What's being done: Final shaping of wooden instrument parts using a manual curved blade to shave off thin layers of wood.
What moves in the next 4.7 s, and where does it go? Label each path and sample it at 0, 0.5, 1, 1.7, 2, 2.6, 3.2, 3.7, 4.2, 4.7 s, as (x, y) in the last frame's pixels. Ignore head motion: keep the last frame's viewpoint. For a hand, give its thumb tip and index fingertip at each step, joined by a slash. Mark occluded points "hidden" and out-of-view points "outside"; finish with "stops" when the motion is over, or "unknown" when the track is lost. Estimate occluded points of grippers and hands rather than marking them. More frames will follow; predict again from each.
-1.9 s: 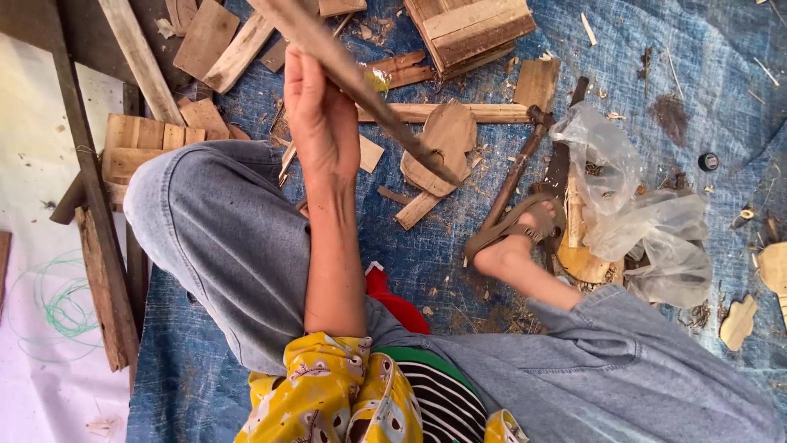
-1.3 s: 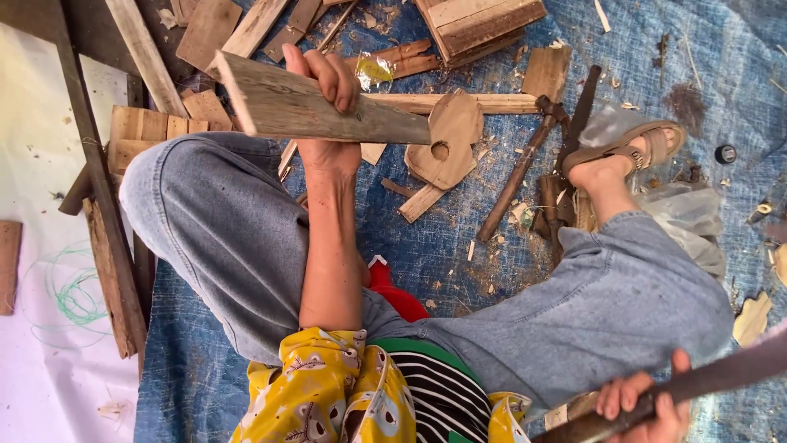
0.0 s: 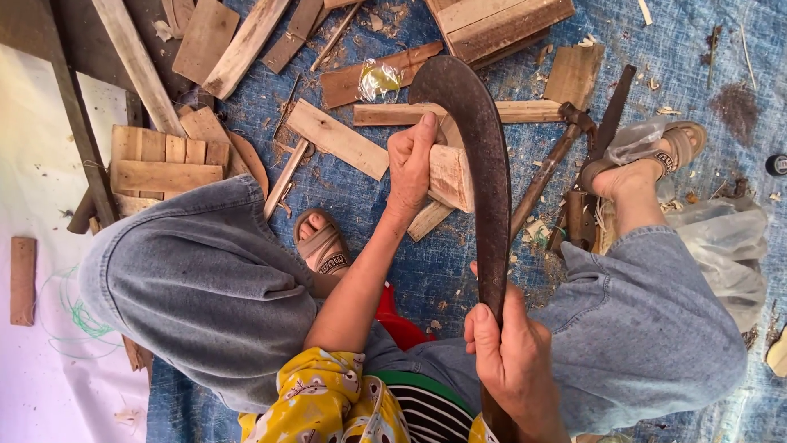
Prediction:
weathered wooden plank: (445, 175) (450, 175) (453, 171) (455, 173) (457, 170) (458, 167) (487, 192) (485, 174) (530, 173) (559, 154)
curved billhook with wooden handle: (493, 252) (495, 251) (496, 251) (499, 254) (494, 251) (493, 250) (568, 302) (544, 272) (651, 328) (682, 370)
left hand: (428, 119)/(437, 159) (434, 116)/(446, 156) (438, 116)/(447, 157) (442, 121)/(452, 158) (444, 119)/(452, 158) (444, 115)/(450, 155) (453, 105)/(465, 161) (439, 101)/(459, 131) (428, 77)/(446, 101) (278, 107)/(295, 96)
right hand: (479, 310)/(477, 267) (479, 309)/(481, 269) (481, 303)/(480, 264) (484, 301)/(484, 263) (481, 298)/(481, 262) (481, 291)/(478, 257) (496, 330)/(496, 298) (496, 297)/(486, 272) (530, 353)/(518, 329) (566, 361)/(554, 340)

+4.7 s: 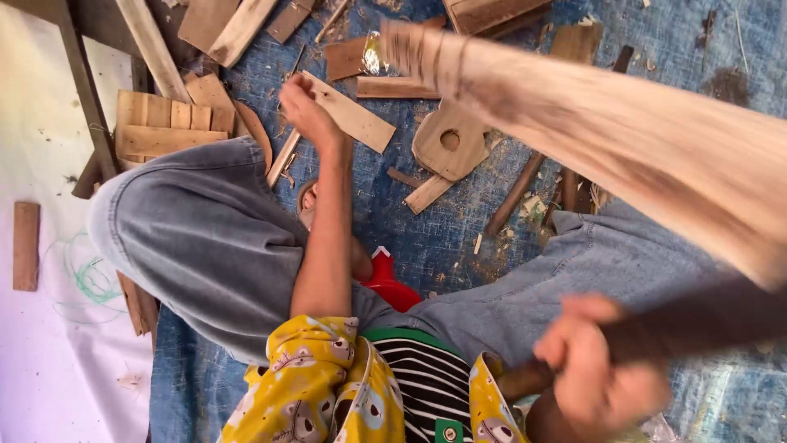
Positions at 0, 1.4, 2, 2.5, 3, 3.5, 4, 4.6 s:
weathered wooden plank: (566, 123) (361, 119) (372, 109) (343, 108) (298, 132) (336, 234) (321, 230) (286, 103)
curved billhook with wooden handle: (689, 326) (411, 206) (429, 189) (398, 205) (375, 215) (374, 218) (400, 214) (406, 222)
left hand: (291, 93)/(307, 84) (169, 129)/(177, 101) (0, 84)/(16, 31) (10, 64)/(26, 17) (90, 103)/(71, 36) (299, 219)/(308, 192) (353, 312)/(345, 314) (285, 80)/(276, 64)
right hand: (575, 325)/(562, 305) (410, 217)/(400, 210) (421, 204)/(409, 202) (395, 215)/(387, 211) (366, 222)/(365, 217) (365, 213)/(360, 214) (388, 204)/(379, 205) (391, 207)/(387, 211)

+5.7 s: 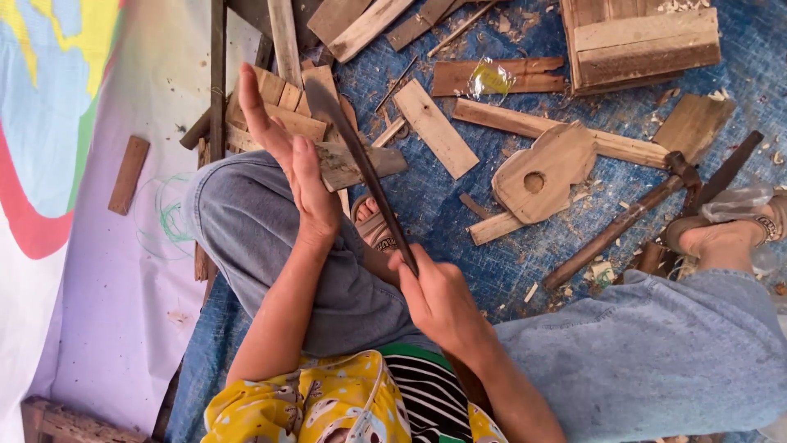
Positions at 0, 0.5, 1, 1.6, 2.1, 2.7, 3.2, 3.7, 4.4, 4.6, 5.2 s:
weathered wooden plank: (350, 162) (348, 159) (351, 143) (509, 138) (495, 144) (486, 127) (475, 127) (477, 126) (484, 127) (484, 133) (481, 121)
curved billhook with wooden handle: (406, 252) (443, 252) (406, 244) (488, 234) (511, 236) (474, 220) (472, 224) (478, 225) (530, 257) (475, 227) (483, 222)
left hand: (301, 140)/(241, 79) (308, 144)/(242, 84) (337, 132)/(349, 147) (506, 100)/(520, 113) (493, 108)/(475, 37) (456, 79)/(427, 15) (447, 85)/(419, 21) (461, 90)/(433, 25) (460, 89)/(439, 26) (461, 84)/(439, 21) (462, 88)/(443, 15)
right hand: (403, 273)/(394, 266) (418, 283)/(406, 278) (401, 248)/(397, 255) (479, 241)/(475, 236) (490, 250)/(485, 237) (462, 220)/(453, 229) (463, 224)/(454, 229) (470, 227)/(462, 230) (497, 275)/(483, 268) (471, 214)/(463, 218) (477, 212)/(478, 220)

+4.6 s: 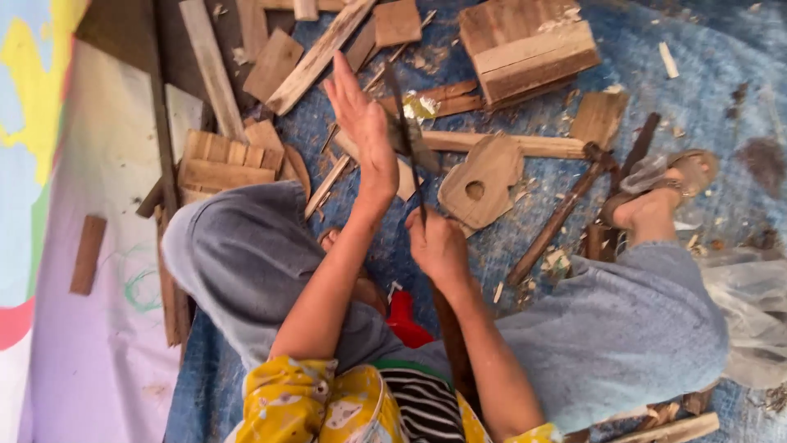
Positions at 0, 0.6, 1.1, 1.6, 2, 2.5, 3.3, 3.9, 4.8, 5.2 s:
weathered wooden plank: (408, 141) (403, 132) (398, 133) (404, 129) (405, 137) (396, 133) (379, 137) (383, 141) stops
curved billhook with wooden handle: (425, 228) (437, 225) (475, 239) (440, 220) (457, 231) (478, 219) (424, 226) (438, 225) (435, 225) (419, 222)
left hand: (378, 104)/(347, 55) (379, 107)/(349, 50) (371, 102)/(340, 52) (378, 108)/(355, 57) (365, 90)/(381, 95) (365, 84)/(395, 91) (353, 92)/(367, 56) (344, 97)/(314, 49) (347, 108)/(313, 62) (353, 103)/(322, 54)
right hand: (419, 216)/(413, 222) (429, 216)/(433, 224) (441, 253)/(427, 247) (436, 244)/(433, 248) (447, 223)/(436, 207) (465, 216)/(456, 208) (417, 221)/(420, 208) (423, 247)/(431, 222) (423, 243)/(430, 218) (414, 230)/(417, 212)

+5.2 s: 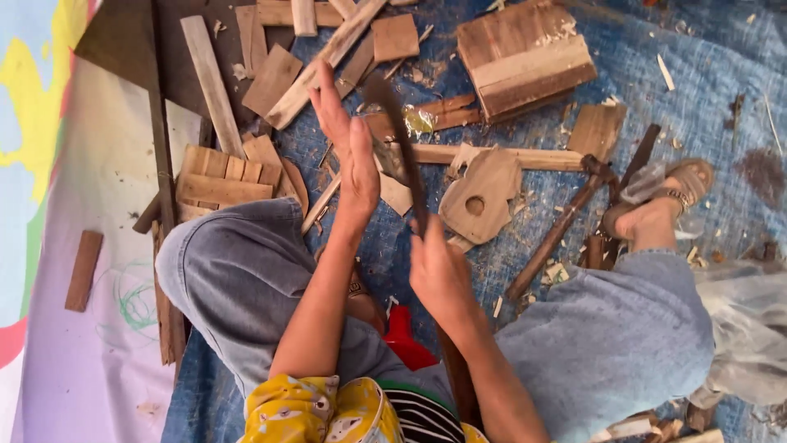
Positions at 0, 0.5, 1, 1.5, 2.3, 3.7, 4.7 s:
weathered wooden plank: (387, 158) (388, 156) (390, 164) (382, 158) (391, 151) (403, 155) (409, 153)
curved billhook with wooden handle: (423, 234) (444, 240) (435, 249) (449, 242) (419, 229) (463, 242) (438, 252)
left hand: (356, 118)/(326, 70) (355, 114)/(329, 67) (366, 126)/(354, 76) (318, 96)/(351, 102) (325, 83)/(368, 91) (389, 116)/(357, 75) (393, 120)/(400, 98)
right hand: (418, 242)/(421, 223) (431, 252)/(437, 233) (427, 234)/(430, 223) (434, 258)/(439, 240) (409, 227)/(413, 216) (455, 225)/(458, 218) (430, 232)/(428, 228)

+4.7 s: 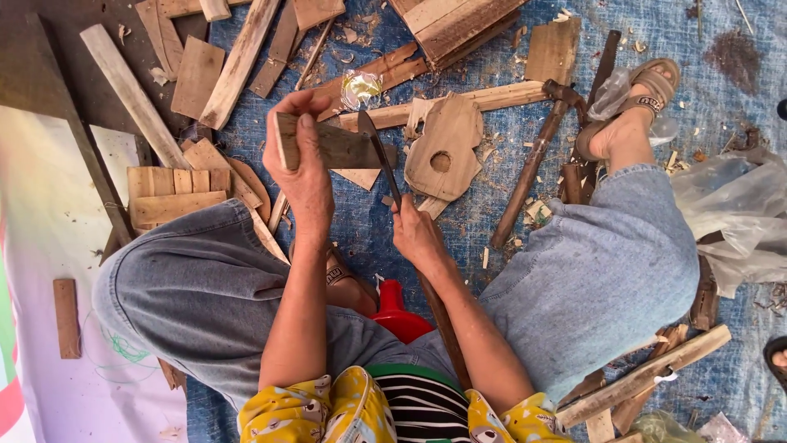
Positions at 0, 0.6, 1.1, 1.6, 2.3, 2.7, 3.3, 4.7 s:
weathered wooden plank: (334, 145) (346, 150) (338, 154) (333, 158) (311, 149) (276, 167) (213, 42) (375, 151)
curved billhook with wooden handle: (408, 234) (401, 233) (398, 230) (403, 231) (406, 225) (412, 236) (420, 263) (408, 264)
left hand: (307, 114)/(309, 89) (320, 108)/(312, 94) (305, 114)/(294, 102) (262, 134)/(281, 110) (234, 132)/(280, 117) (134, 190)/(215, 168) (130, 55)/(185, 90) (464, 230)/(443, 238)
right hand: (396, 216)/(394, 212) (384, 220)/(394, 206) (386, 220)/(397, 203) (392, 222)/(400, 206) (391, 213)/(393, 201) (396, 223)/(399, 208) (392, 226)/(397, 213) (442, 204)/(410, 189)

